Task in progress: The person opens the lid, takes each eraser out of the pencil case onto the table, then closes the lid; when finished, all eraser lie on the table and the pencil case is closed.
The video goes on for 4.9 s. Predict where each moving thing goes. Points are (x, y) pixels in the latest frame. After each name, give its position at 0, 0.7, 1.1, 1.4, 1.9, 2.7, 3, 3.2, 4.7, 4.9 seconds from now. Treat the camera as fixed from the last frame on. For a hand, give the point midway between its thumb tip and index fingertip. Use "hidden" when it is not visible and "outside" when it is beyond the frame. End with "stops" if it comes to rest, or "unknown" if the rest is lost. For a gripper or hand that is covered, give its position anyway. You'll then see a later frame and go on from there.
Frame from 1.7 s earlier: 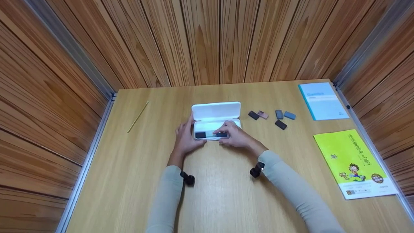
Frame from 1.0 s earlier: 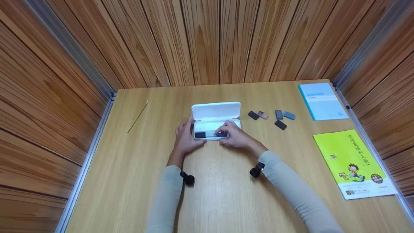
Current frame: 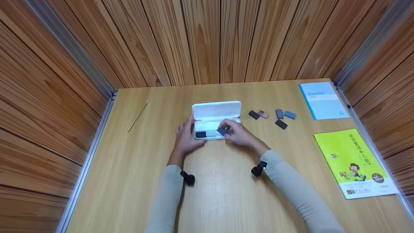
blue eraser: (221, 131) (222, 131) (223, 128) (225, 127) (235, 125) (253, 121) (259, 121) (262, 123) (265, 127) (265, 127)
right hand: (224, 132) (226, 130) (226, 128) (229, 126) (238, 124) (256, 120) (262, 121) (266, 122) (269, 127) (270, 125)

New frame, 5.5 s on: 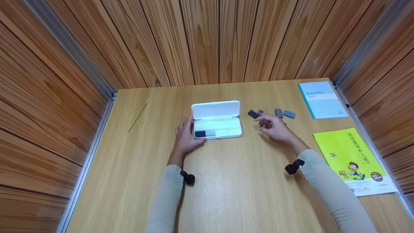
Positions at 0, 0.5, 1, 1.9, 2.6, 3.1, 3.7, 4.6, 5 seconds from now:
right hand: (260, 125) (245, 126) (231, 129) (218, 133) (216, 134) (214, 132) stops

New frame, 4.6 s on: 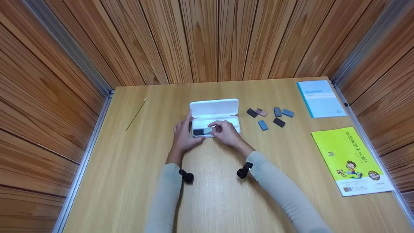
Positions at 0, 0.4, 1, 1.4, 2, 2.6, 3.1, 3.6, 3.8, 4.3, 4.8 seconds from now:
pale green eraser: (208, 131) (208, 131) (211, 128) (215, 128) (229, 124) (244, 119) stops
right hand: (213, 130) (212, 131) (215, 128) (220, 128) (233, 124) (249, 119) (250, 122) (249, 122) (249, 121) (251, 117) (244, 122)

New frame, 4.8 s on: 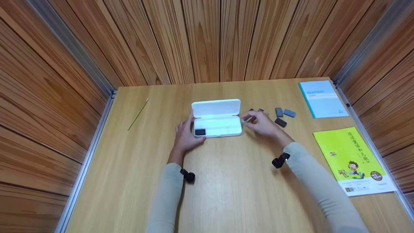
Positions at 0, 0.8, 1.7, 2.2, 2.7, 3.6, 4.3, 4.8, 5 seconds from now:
right hand: (246, 122) (222, 129) (209, 133) (205, 132) (205, 131) (209, 130) (207, 132) stops

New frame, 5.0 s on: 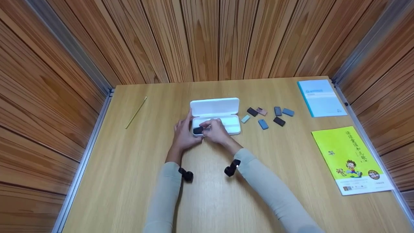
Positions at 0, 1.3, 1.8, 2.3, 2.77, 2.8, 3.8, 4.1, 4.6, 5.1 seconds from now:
black eraser: (198, 130) (203, 127) (222, 122) (239, 120) (248, 125) stops
right hand: (204, 129) (208, 127) (226, 121) (243, 119) (254, 123) (254, 124) (254, 118) (251, 112) (242, 102) (236, 105)

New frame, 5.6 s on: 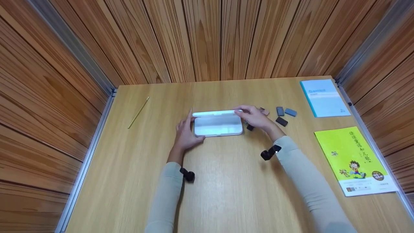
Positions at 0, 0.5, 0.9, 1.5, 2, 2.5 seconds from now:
right hand: (237, 112) (234, 119) (234, 125) stops

